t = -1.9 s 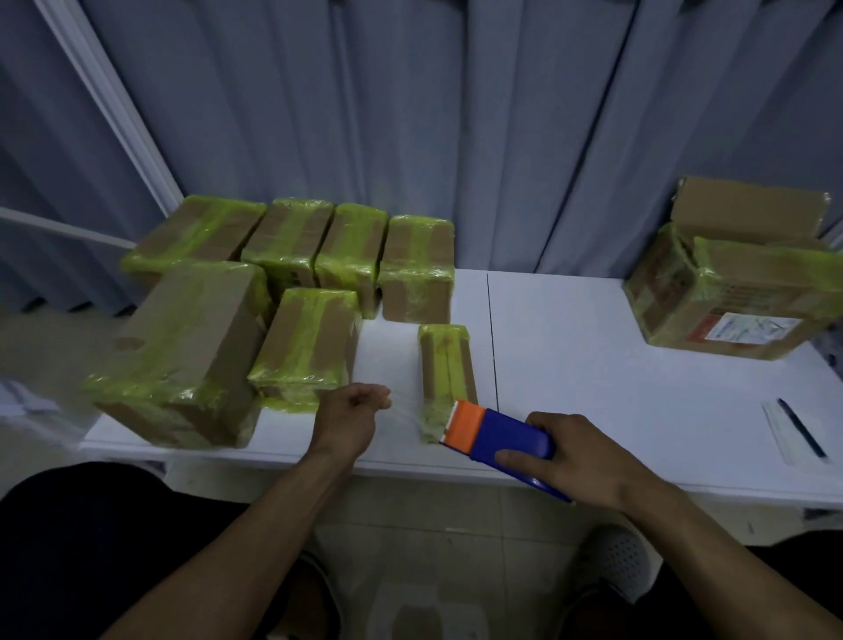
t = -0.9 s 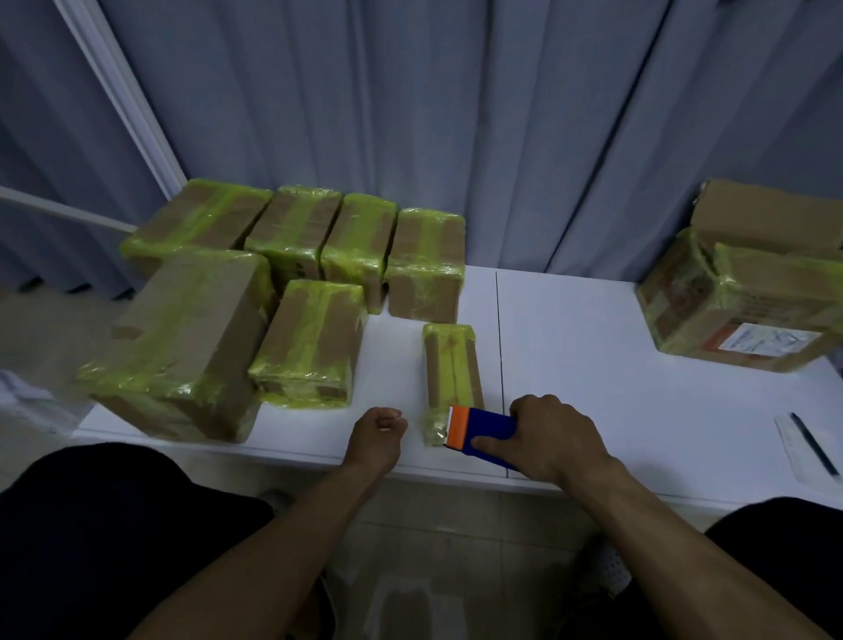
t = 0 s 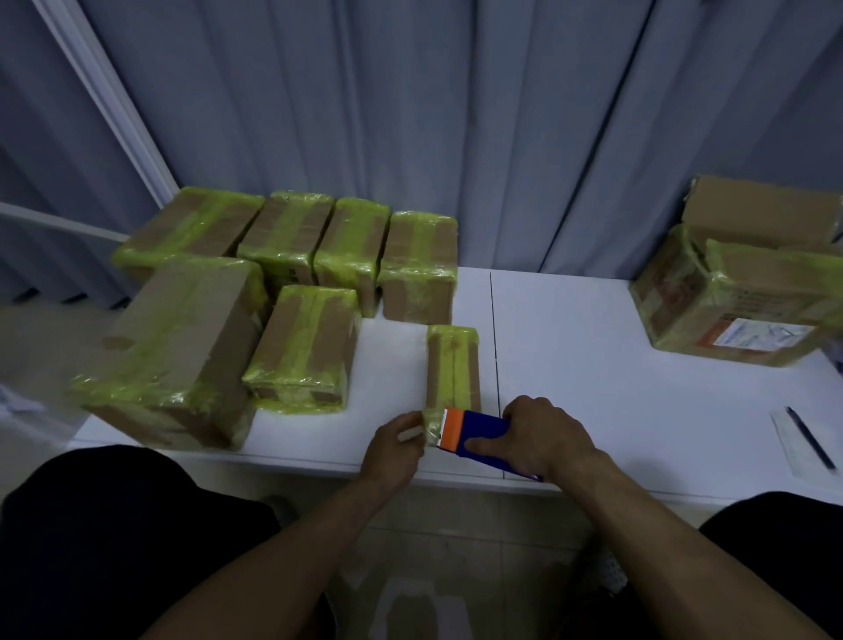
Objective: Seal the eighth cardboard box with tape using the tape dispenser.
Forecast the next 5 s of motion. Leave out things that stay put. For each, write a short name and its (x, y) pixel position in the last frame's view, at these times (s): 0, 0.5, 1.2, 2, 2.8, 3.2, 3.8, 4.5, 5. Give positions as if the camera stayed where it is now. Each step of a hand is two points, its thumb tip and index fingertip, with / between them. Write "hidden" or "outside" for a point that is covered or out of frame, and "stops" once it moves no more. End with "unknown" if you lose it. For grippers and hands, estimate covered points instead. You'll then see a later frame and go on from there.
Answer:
blue and orange tape dispenser: (482, 437) (484, 438) (486, 441) (507, 448) (542, 450) (527, 454) (520, 457) (531, 464) (498, 455)
left hand: (422, 435)/(431, 416) (438, 433)/(440, 408) (429, 436)/(440, 414) (440, 447)/(451, 419) (436, 427)/(443, 406) (435, 434)/(445, 411) (451, 445)/(461, 420) (434, 453)/(459, 429) (424, 457)/(453, 431)
right hand: (467, 443)/(504, 421) (470, 444)/(505, 423) (475, 447)/(504, 424) (495, 456)/(528, 435) (526, 457)/(565, 449) (512, 462)/(546, 446) (509, 464)/(541, 447) (516, 469)/(553, 461) (483, 458)/(520, 445)

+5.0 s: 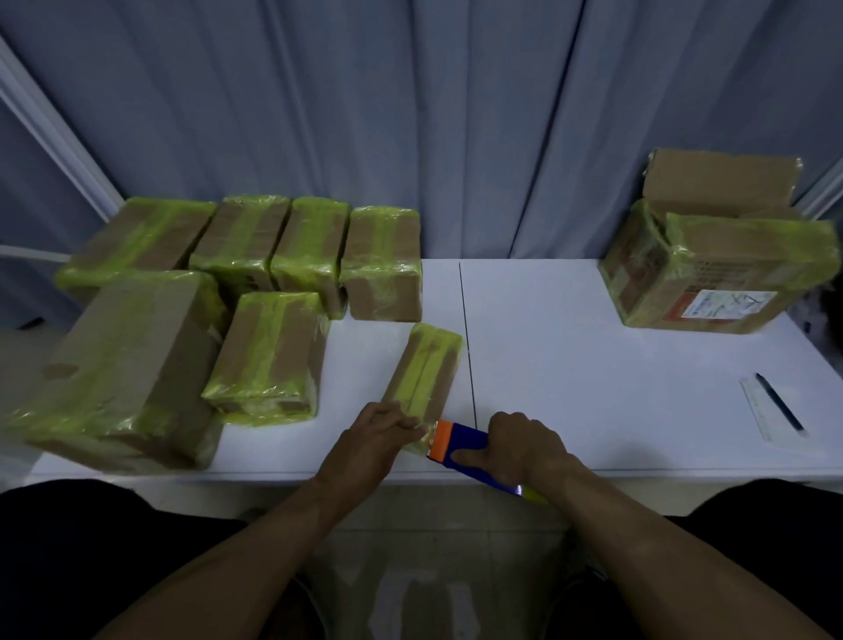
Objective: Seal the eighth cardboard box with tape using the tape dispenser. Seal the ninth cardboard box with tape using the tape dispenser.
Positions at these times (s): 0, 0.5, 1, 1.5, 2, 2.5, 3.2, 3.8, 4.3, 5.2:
blue and orange tape dispenser: (470, 450) (463, 441) (456, 439) (460, 420) (617, 320) (762, 275) (772, 251) (563, 304) (564, 298) (551, 299)
small narrow taped cardboard box: (423, 383) (413, 380) (383, 383) (340, 350) (342, 335) stops
large cardboard box with white label: (715, 259) (715, 259) (715, 259) (715, 259) (715, 259) (733, 258) (687, 282) (538, 376) (532, 376) (538, 387)
left hand: (396, 459)/(423, 430) (394, 458)/(419, 426) (368, 463)/(392, 432) (349, 416)/(355, 372) (542, 290)/(542, 267) (701, 266)/(695, 234) (650, 260)/(672, 244) (469, 364)/(488, 352) (483, 270)/(440, 220) (468, 349)/(469, 319)
right hand: (454, 454)/(493, 437) (452, 447)/(486, 427) (440, 440)/(483, 435) (441, 423)/(481, 422) (605, 302)/(629, 337) (767, 246)/(753, 289) (777, 221)/(765, 267) (552, 280)/(569, 326) (559, 278)/(582, 324) (541, 269)/(562, 305)

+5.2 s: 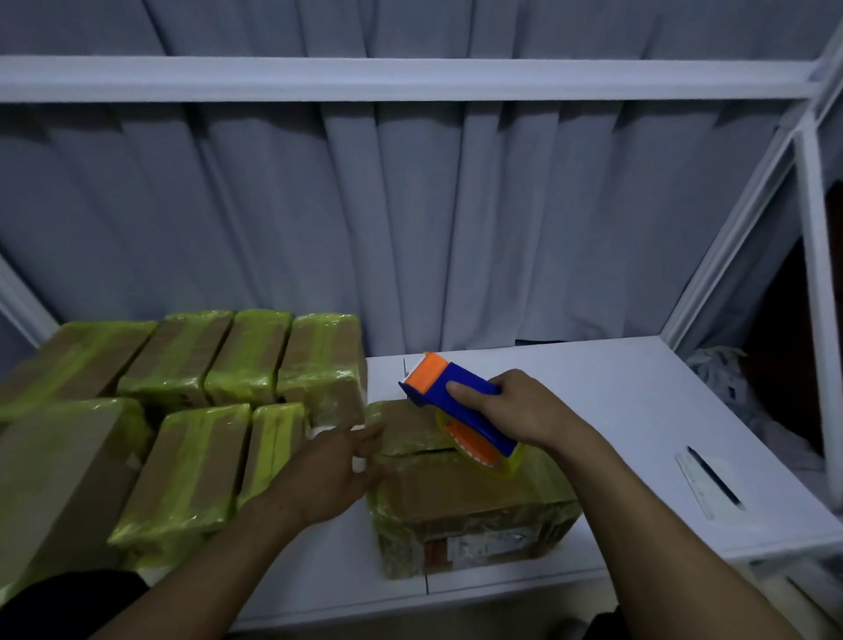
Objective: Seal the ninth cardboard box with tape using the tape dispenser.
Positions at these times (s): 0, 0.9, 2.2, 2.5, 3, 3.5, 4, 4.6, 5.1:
blue and orange tape dispenser: (462, 405) (450, 401) (433, 414) (436, 426) (433, 431) (448, 434) (368, 433) (357, 420) (402, 417)
large cardboard box with white label: (470, 491) (468, 483) (468, 483) (468, 483) (468, 483) (474, 483) (416, 491) (398, 484) (404, 485)
left hand: (391, 462)/(394, 428) (380, 387)/(386, 386) (305, 452)/(303, 460) (326, 490)/(323, 488) (371, 491)/(375, 490) (389, 455)/(410, 469) (310, 441)/(330, 446) (340, 476)/(325, 393) (339, 475)/(328, 401)
right hand: (448, 379)/(476, 409) (435, 381)/(465, 409) (402, 411)/(454, 412) (397, 427)/(451, 407) (396, 437)/(445, 402) (437, 416)/(446, 406) (363, 415)/(382, 435) (358, 392)/(383, 430) (399, 390)/(429, 423)

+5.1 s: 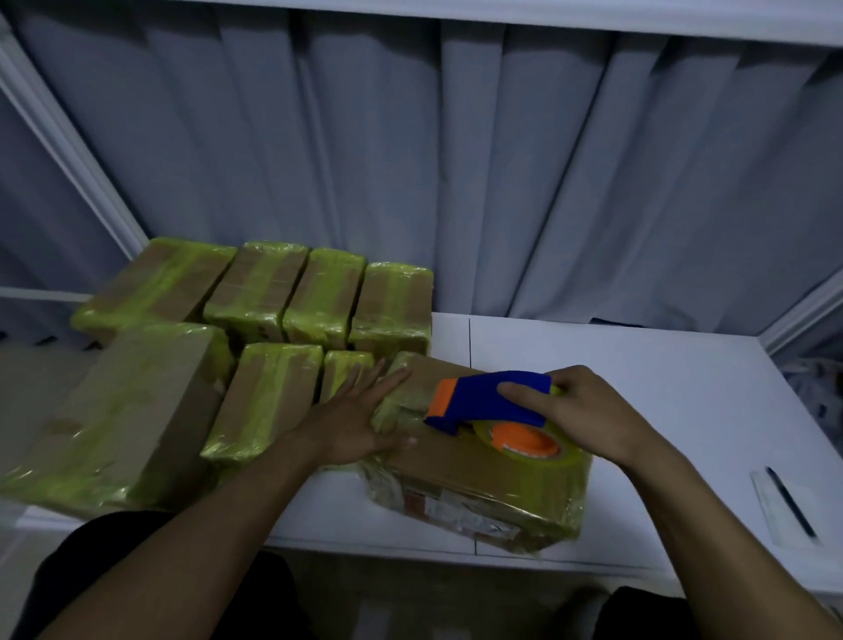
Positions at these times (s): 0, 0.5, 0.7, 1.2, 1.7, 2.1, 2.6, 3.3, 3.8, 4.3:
blue and orange tape dispenser: (497, 408) (499, 417) (498, 420) (523, 422) (540, 432) (528, 429) (550, 439) (578, 452) (621, 465) (644, 478)
left hand: (418, 445)/(410, 367) (443, 453)/(433, 389) (451, 471)/(428, 391) (450, 490)/(424, 392) (437, 483)/(420, 391) (481, 491)/(457, 397) (482, 484)/(456, 397) (527, 513)/(505, 411) (538, 512)/(512, 413) (572, 521)/(537, 418)
right hand: (501, 382)/(523, 416) (493, 390)/(521, 418) (492, 391)/(517, 423) (521, 396)/(541, 422) (528, 403)/(550, 424) (520, 401)/(542, 421) (551, 411)/(568, 431) (575, 422)/(596, 446) (629, 433)/(639, 456) (641, 447)/(651, 475)

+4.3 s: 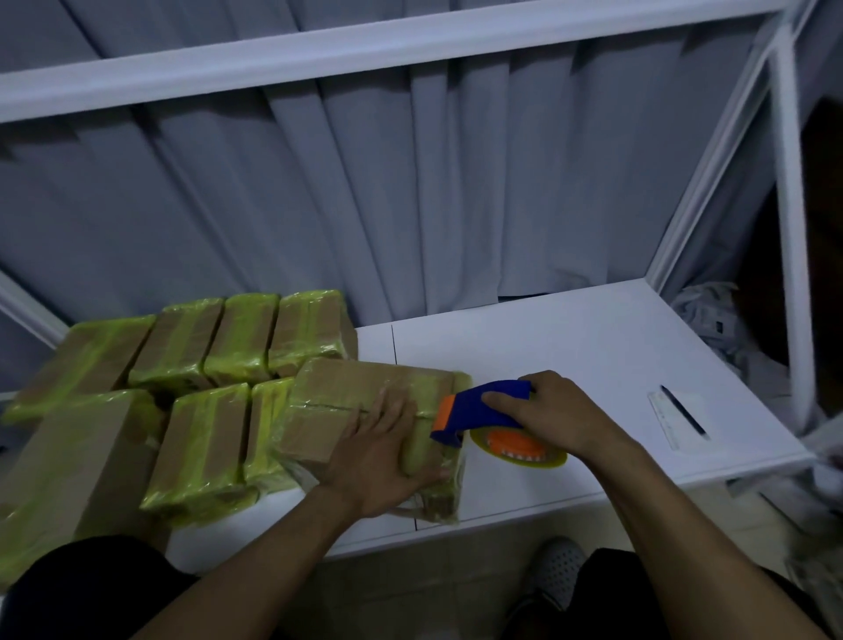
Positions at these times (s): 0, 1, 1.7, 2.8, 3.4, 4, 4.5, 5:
blue and orange tape dispenser: (495, 414) (534, 447) (559, 458) (528, 462) (519, 447) (590, 437) (549, 386) (469, 379)
small narrow taped cardboard box: (269, 434) (269, 434) (269, 434) (269, 434) (269, 434) (269, 434) (269, 434) (324, 402)
large cardboard box with white label: (370, 437) (384, 435) (393, 431) (397, 428) (395, 428) (445, 436) (463, 420) (395, 414)
left hand: (446, 467)/(415, 391) (463, 465)/(461, 406) (474, 474)/(462, 410) (482, 431)/(468, 414) (478, 435)/(468, 416) (518, 463)/(525, 432) (476, 443)/(479, 421) (369, 438)/(358, 400)
right hand: (483, 390)/(505, 411) (540, 435)/(553, 455) (552, 444)/(582, 475) (512, 455)/(534, 455) (501, 446)/(538, 434) (579, 427)/(614, 456) (542, 389)/(574, 412) (445, 393)/(473, 390)

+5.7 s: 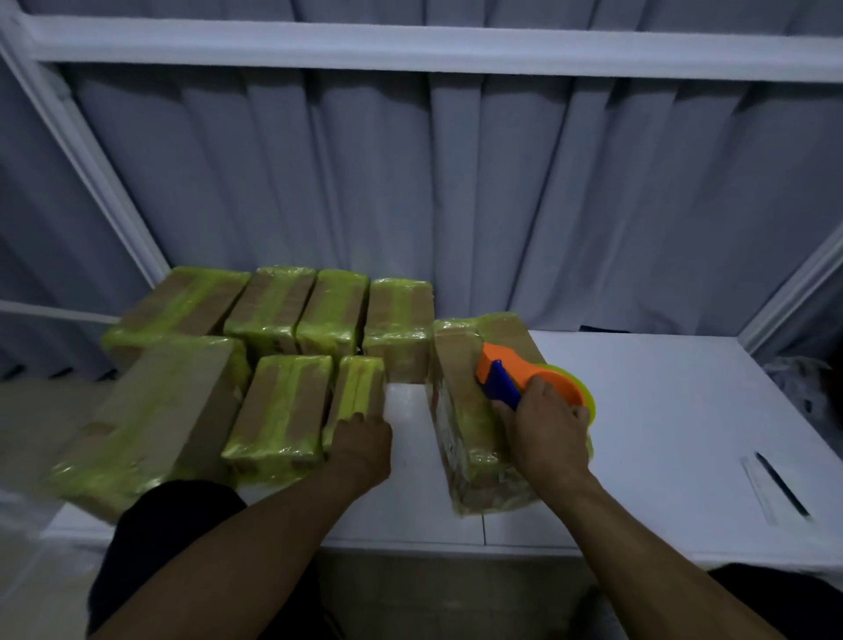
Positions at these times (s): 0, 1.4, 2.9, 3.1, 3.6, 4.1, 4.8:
blue and orange tape dispenser: (526, 383) (593, 473) (583, 478) (574, 466) (564, 452) (567, 450) (574, 453)
left hand: (373, 452)/(375, 435) (533, 416)/(539, 417) (434, 423)/(431, 418) (444, 419)/(432, 415) (471, 428)/(464, 424) (481, 419)/(506, 453) (505, 443)/(516, 425)
right hand: (501, 397)/(525, 394) (607, 487)/(621, 504) (572, 482)/(616, 476) (560, 467)/(602, 456) (545, 452)/(588, 432) (550, 453)/(592, 430) (558, 456)/(604, 448)

